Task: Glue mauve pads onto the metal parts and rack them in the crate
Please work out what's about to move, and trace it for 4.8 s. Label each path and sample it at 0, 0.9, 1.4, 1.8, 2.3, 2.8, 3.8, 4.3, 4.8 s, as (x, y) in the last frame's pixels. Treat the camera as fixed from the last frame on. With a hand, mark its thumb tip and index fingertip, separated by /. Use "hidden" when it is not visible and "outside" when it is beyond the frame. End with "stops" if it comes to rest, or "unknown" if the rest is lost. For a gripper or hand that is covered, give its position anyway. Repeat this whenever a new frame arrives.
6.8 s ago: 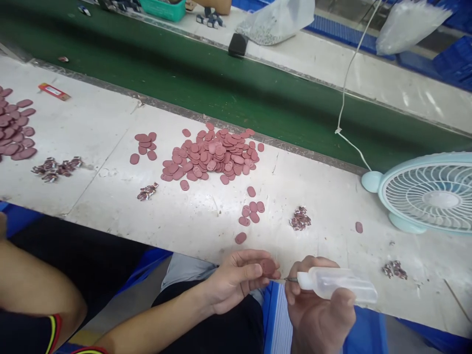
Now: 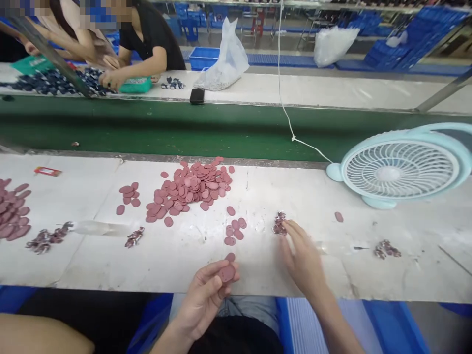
mauve oval pad: (226, 273) (224, 268) (248, 285) (251, 289) (253, 293) (256, 296) (323, 316) hidden hidden
mauve oval pad: (230, 258) (230, 258) (230, 258) (230, 258) (230, 258) (230, 258) (234, 258) (234, 260) (239, 281)
small metal part: hidden (281, 214) (256, 284) (256, 289) (258, 292) (261, 294) (329, 325) hidden hidden
left hand: (221, 278)/(224, 264) (219, 269)/(224, 259) (246, 295)/(243, 279) (251, 297)/(247, 298) (250, 299)/(250, 301) (252, 303)/(252, 307) (235, 264)/(231, 255) (237, 267)/(230, 254) (239, 282)/(235, 271)
right hand: (277, 239)/(280, 221) (283, 218)/(280, 215) (257, 292)/(255, 282) (258, 292)/(251, 282) (260, 299)/(254, 284) (262, 301)/(257, 288) (326, 321)/(321, 316) (287, 289)/(287, 289) (343, 312)/(335, 316)

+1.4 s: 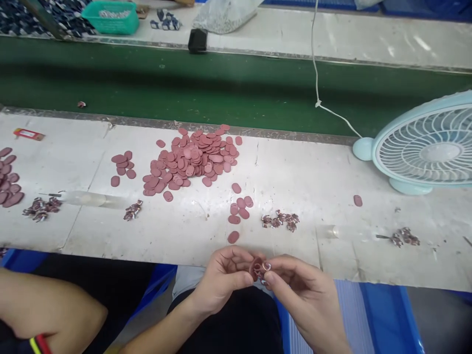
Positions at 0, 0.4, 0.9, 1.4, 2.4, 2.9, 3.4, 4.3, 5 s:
clear glue bottle: (350, 234) (350, 234) (350, 234) (350, 234) (350, 234) (350, 234) (350, 234) (354, 283) (336, 308)
mauve oval pad: (256, 268) (259, 273) (260, 277) (263, 280) (323, 291) hidden hidden hidden hidden
mauve oval pad: (233, 237) (233, 237) (233, 237) (233, 237) (238, 236) (238, 238) (243, 261) (278, 275) (273, 276)
small metal part: (265, 269) (265, 275) (267, 277) (270, 280) (328, 300) hidden hidden hidden hidden
left hand: (253, 279)/(250, 262) (258, 281)/(254, 282) (257, 282)/(257, 284) (259, 286)/(259, 290) (239, 243)/(235, 233) (241, 245)/(235, 232) (244, 262)/(240, 250) (272, 276)/(279, 264) (267, 279)/(276, 263)
right hand: (266, 277)/(264, 267) (267, 278)/(260, 267) (269, 285)/(263, 269) (271, 287)/(266, 273) (326, 296)/(320, 291) (288, 265)/(288, 264) (347, 292)/(336, 294) (362, 293)/(334, 267) (316, 315)/(314, 273)

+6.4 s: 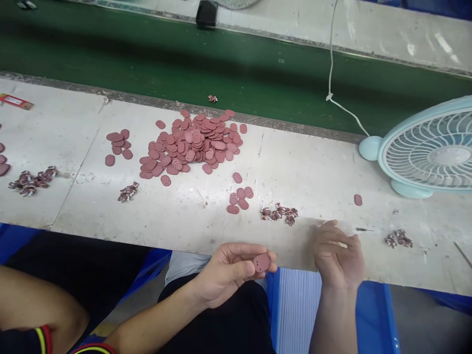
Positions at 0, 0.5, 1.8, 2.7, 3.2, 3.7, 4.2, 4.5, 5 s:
clear glue bottle: (333, 230) (344, 230) stops
mauve oval pad: (262, 263) (236, 238) (260, 251) (277, 260) (274, 260) (311, 287) (292, 268) hidden hidden
mauve oval pad: (233, 209) (233, 209) (233, 209) (233, 209) (233, 209) (234, 209) (229, 209) (227, 208) (222, 218)
small metal part: (212, 98) (212, 98) (269, 251) (289, 261) (282, 260) (322, 293) (299, 274) hidden hidden
left hand: (257, 267)/(266, 250) (232, 237)/(241, 230) (257, 258)/(258, 243) (274, 266)/(275, 270) (271, 267)/(272, 271) (237, 216)/(238, 210) (241, 216)/(238, 206) (240, 218)/(235, 210) (236, 218)/(231, 206)
right hand: (353, 236)/(338, 224) (258, 130)/(254, 137) (266, 261)/(263, 248) (281, 278)/(289, 264) (278, 272)/(279, 261) (322, 296)/(321, 289) (293, 263)/(291, 263) (284, 257)/(285, 256) (281, 258)/(282, 259)

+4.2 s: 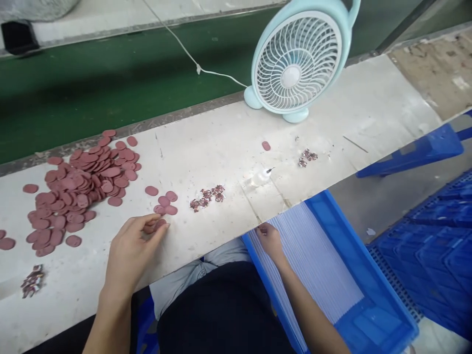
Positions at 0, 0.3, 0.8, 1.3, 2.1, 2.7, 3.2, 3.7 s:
clear glue bottle: (257, 180) (257, 180) (257, 180) (257, 180) (257, 180) (257, 180) (244, 218) (233, 237)
mauve oval pad: (159, 224) (158, 225) (149, 239) (162, 254) (158, 245) (176, 258) (186, 259) (194, 256)
left hand: (166, 226)/(162, 218) (167, 227)/(162, 222) (152, 233)/(145, 225) (166, 247)/(163, 238) (151, 255)/(157, 231) (166, 264)/(174, 243) (180, 268)/(183, 244) (182, 259)/(184, 252)
right hand: (256, 226)/(257, 226) (251, 225)/(253, 223) (249, 228)/(252, 227) (243, 228)/(245, 225) (244, 225)/(246, 227) (283, 185)/(250, 188) (235, 221)/(220, 216) (210, 251)/(204, 234)

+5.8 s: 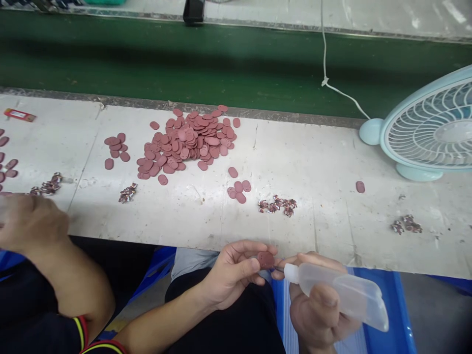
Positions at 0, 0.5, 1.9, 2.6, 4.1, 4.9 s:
clear glue bottle: (339, 292) (331, 285) (335, 214) stops
mauve oval pad: (265, 261) (265, 259) (241, 245) (250, 253) (347, 294) hidden
mauve oval pad: (232, 192) (232, 192) (232, 192) (232, 192) (233, 190) (212, 204)
small metal part: hidden hidden (290, 254) (258, 254) (356, 302) hidden
left hand: (261, 262)/(266, 249) (262, 264)/(266, 250) (240, 252)/(241, 238) (249, 261)/(245, 259) (237, 198)/(236, 196) (216, 211)/(216, 200)
right hand: (313, 285)/(298, 250) (270, 302)/(257, 279) (285, 258)/(285, 248) (257, 252)/(255, 247) (365, 299)/(354, 291) (302, 250)/(302, 254)

